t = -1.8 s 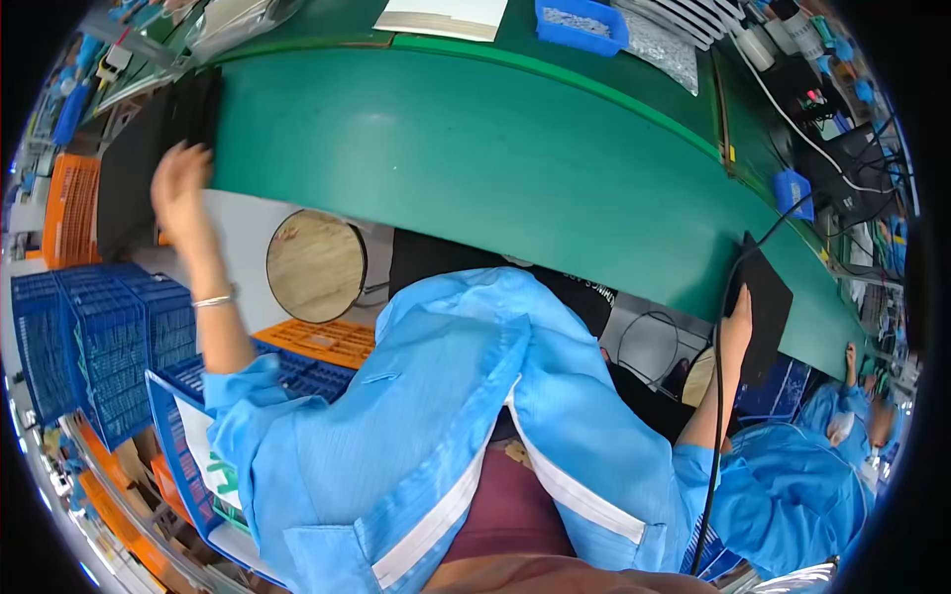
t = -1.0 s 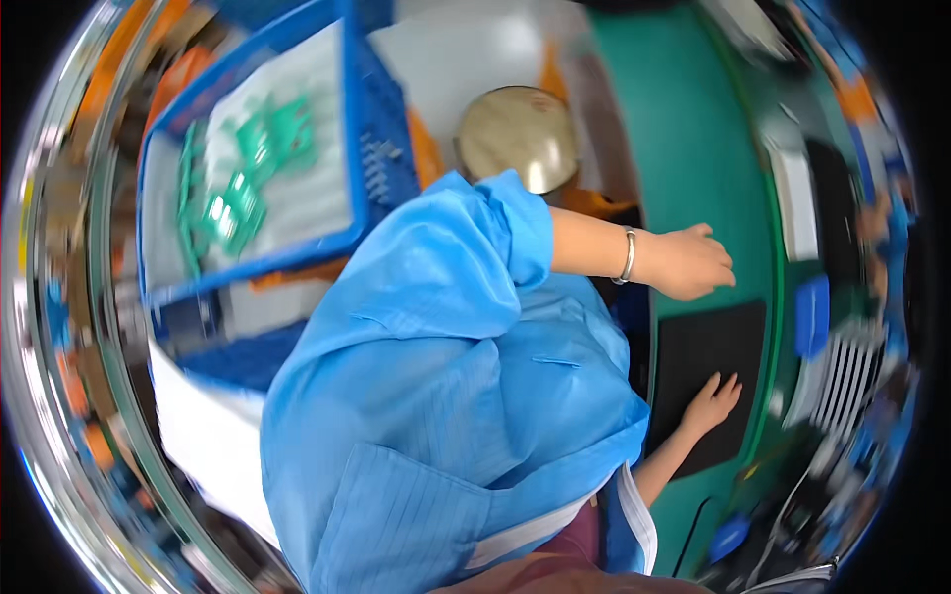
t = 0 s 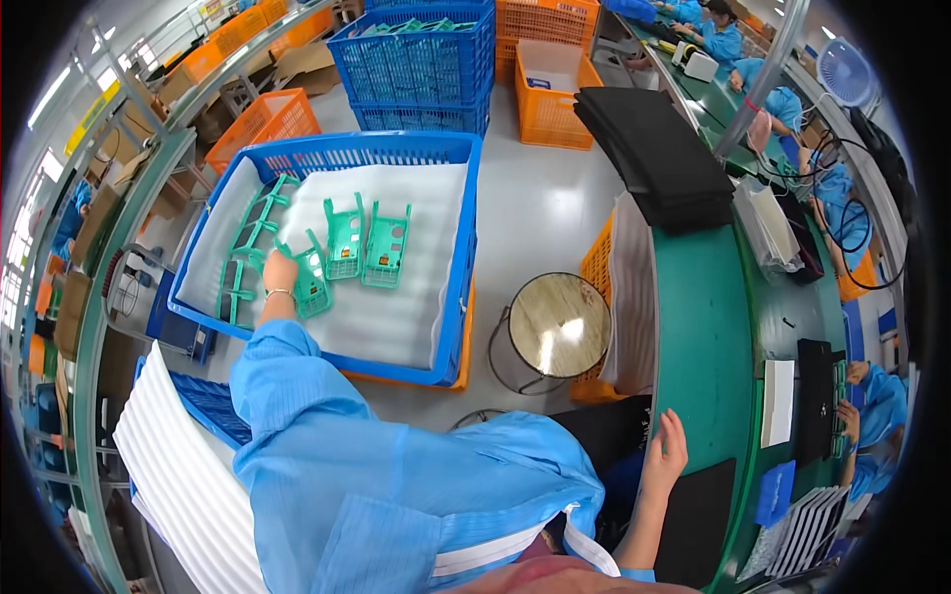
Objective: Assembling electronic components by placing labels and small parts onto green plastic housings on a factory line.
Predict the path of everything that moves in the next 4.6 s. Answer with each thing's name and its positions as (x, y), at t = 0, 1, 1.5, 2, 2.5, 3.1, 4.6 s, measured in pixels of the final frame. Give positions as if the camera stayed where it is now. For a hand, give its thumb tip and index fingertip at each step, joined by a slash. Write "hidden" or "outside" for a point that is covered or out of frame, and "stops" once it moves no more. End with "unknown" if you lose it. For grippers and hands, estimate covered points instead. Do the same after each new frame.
pair of green plastic housings: (303, 285) (692, 530) (695, 540) (706, 561) (711, 550) (724, 540) (724, 540)
pair of green plastic housings: (366, 245) (366, 245) (366, 245) (385, 231) (432, 163) (710, 478) (725, 473)
white sheet of grey labels: (779, 402) (779, 402) (779, 402) (779, 402) (779, 402) (779, 402) (801, 417)
left hand: (289, 258)/(283, 259) (718, 521)/(713, 515) (599, 217)/(600, 204) (390, 206)/(368, 205) (427, 124)/(407, 116) (732, 475)/(732, 463) (826, 407)/(825, 402)
right hand: (662, 431)/(665, 416) (664, 587)/(673, 582) (704, 538)/(722, 547) (718, 564)/(728, 567) (711, 557)/(717, 562) (682, 589)/(688, 591) (708, 570)/(715, 564)

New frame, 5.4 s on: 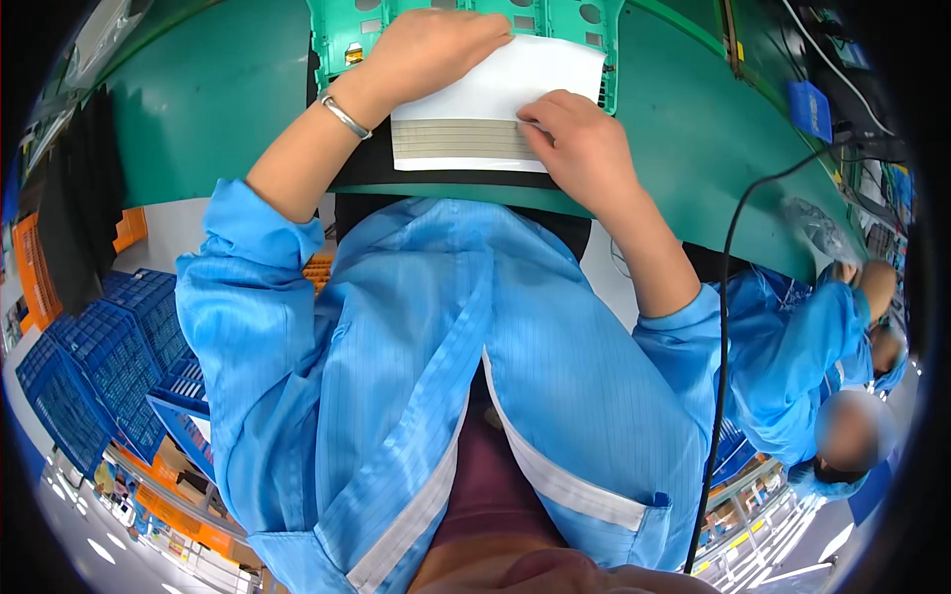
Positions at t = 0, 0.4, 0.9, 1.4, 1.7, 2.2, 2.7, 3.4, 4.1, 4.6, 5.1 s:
white sheet of grey labels: (490, 107) (493, 110) (509, 178) (513, 179) (514, 176) (502, 149) (497, 132) (486, 155) stops
left hand: (505, 46)/(501, 34) (499, 44)/(497, 38) (549, 127)/(535, 116) (540, 128)/(542, 113) (546, 124)/(530, 115) (522, 89)/(511, 81) (517, 71)/(509, 61) (499, 97)/(486, 92) (500, 95)/(482, 92) (498, 91)/(489, 79) (490, 86)/(501, 57)
right hand: (531, 124)/(531, 118) (533, 138)/(538, 136) (622, 49)/(624, 45) (610, 52)/(603, 46) (609, 48)/(603, 44) (589, 99)/(585, 93) (528, 155)/(529, 153) (543, 20)/(543, 17) stops

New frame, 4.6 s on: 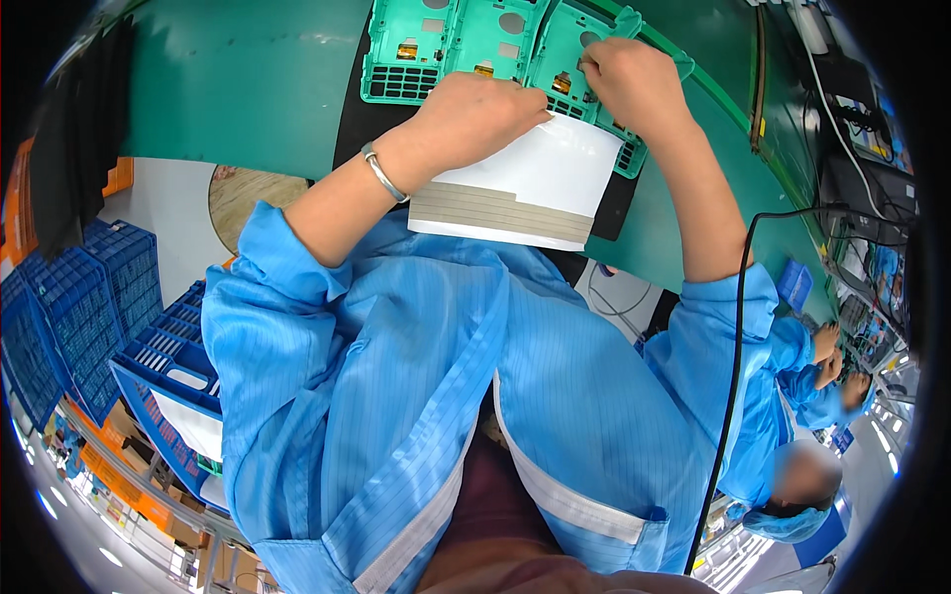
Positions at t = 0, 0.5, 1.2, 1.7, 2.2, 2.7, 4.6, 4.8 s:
white sheet of grey labels: (517, 178) (519, 178) (519, 180) (520, 181) (490, 151) (490, 145) (449, 150) (454, 150)
left hand: (540, 120)/(533, 106) (534, 114)/(549, 88) (525, 111)/(537, 93) (540, 114)/(546, 90) (513, 82)/(503, 75) (509, 80)/(492, 75) (461, 87)/(455, 83) (467, 89)/(457, 84)
right hand: (593, 64)/(595, 63) (593, 65)/(595, 63) (598, 62)/(599, 62) (610, 77)/(606, 72) (536, 160)/(535, 149) (516, 176)/(517, 173) (469, 183)/(470, 180) (466, 185)/(471, 183)

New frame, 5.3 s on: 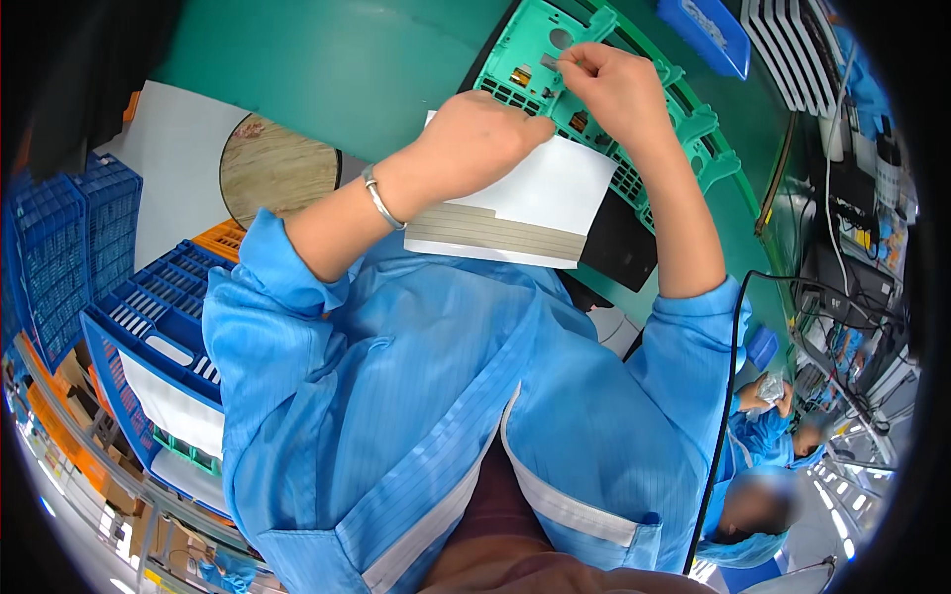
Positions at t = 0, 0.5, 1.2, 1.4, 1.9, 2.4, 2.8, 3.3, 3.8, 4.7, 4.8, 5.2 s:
black foam mat: (617, 238) (617, 238) (617, 238) (617, 238) (611, 203) (664, 299) (708, 300) hidden hidden (694, 327) stops
pair of green plastic housings: (676, 156) (676, 156) (676, 156) (676, 156) (664, 163) (716, 305) (745, 299) hidden hidden (738, 303) stops
pair of green plastic housings: (553, 77) (553, 77) (553, 77) (553, 77) (561, 68) (672, 241) (718, 252) stops
white sheet of grey labels: (508, 193) (507, 195) (507, 195) (507, 192) (431, 159) (467, 44) outside stops
black foam mat: hidden hidden hidden hidden hidden hidden hidden hidden hidden hidden (144, 20) outside
black foam mat: hidden hidden hidden hidden hidden hidden hidden hidden (123, 72) (130, 94) (166, 120) (155, 80)
left hand: (520, 140)/(522, 138) (519, 141)/(526, 134) (518, 141)/(522, 137) (523, 139)/(529, 131) (457, 79)/(452, 59) outside outside (82, 192)/(75, 165) (64, 116)/(73, 129) (71, 97)/(79, 73) (107, 103)/(119, 69) (93, 162)/(104, 131)
right hand: (566, 68)/(569, 66) (557, 62)/(559, 65) (558, 69)/(555, 58) (577, 73)/(567, 62) (686, 197)/(680, 188) (738, 301)/(741, 298) (712, 264)/(716, 251) (442, 108)/(426, 97) (315, 108)/(292, 88) (305, 18)/outside outside (563, 21)/(565, 13)

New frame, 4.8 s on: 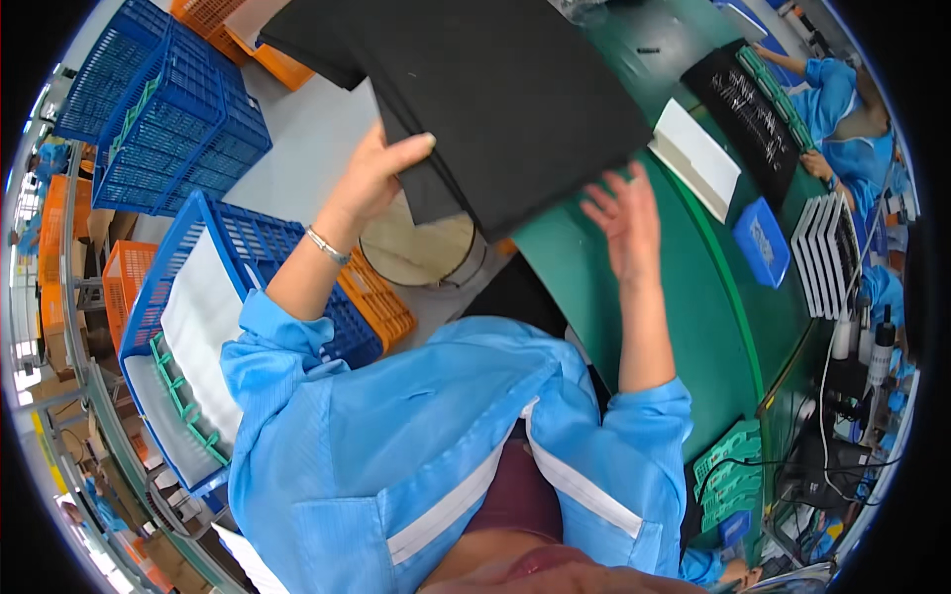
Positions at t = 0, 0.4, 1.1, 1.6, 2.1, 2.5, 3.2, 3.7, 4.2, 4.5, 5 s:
black foam mat: (498, 104) (613, 193) (630, 264) (662, 315) (668, 383) (664, 328) (665, 286) stops
black foam mat: (428, 186) (446, 148) (542, 256) (555, 199) (545, 200) (570, 179) (552, 136) stops
pair of green plastic housings: (189, 416) (189, 416) (189, 416) (189, 416) (189, 416) (189, 416) (189, 416) (195, 429) (194, 418) (161, 418) (150, 409)
left hand: (425, 138)/(431, 108) (386, 175)/(391, 150) (515, 179)/(524, 164) (500, 220)/(494, 181) (446, 163)/(439, 129) (560, 234)/(573, 201) (204, 262)/(196, 240) (200, 421)/(194, 411) (198, 400)/(199, 399) (174, 425)/(170, 418) (138, 413)/(127, 409)
right hand: (631, 191)/(622, 169) (701, 277)/(704, 270) (709, 334)/(720, 329) (725, 382)/(737, 376) (732, 436)/(741, 425) (734, 386)/(754, 384) (679, 317)/(692, 298) (701, 287)/(712, 268) (705, 288)/(714, 270) (653, 264)/(648, 247) (465, 284)/(447, 274)

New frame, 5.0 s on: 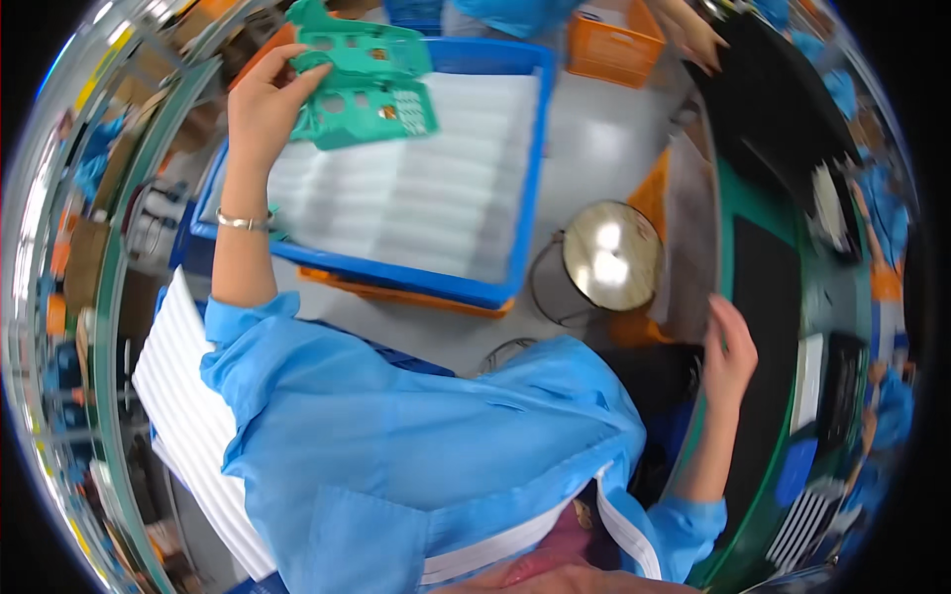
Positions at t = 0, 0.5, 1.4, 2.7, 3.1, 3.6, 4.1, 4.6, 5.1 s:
pair of green plastic housings: (361, 82) (761, 411) (738, 504) (745, 500) (745, 500) (745, 500) (745, 500) (745, 500) (733, 488)
pair of green plastic housings: (311, 113) (311, 113) (324, 100) (349, 49) (402, 56) (419, 88) (556, 101) (782, 446) (715, 559)
left hand: (326, 73)/(313, 57) (773, 386)/(803, 374) (347, 112)/(347, 108) (345, 22)/(330, 18) (389, 26)/(376, 17) (399, 49)/(392, 38) (579, 24)/outside (809, 371)/(824, 367) (741, 492)/(742, 479)
right hand: (718, 321)/(717, 304) (756, 417)/(767, 415) (776, 505)/(778, 506) (558, 269)/(545, 243) (527, 242)/(506, 217) (475, 203)/(457, 183) (679, 113)/(690, 82) (779, 447)/(782, 443) (727, 560)/(717, 566)

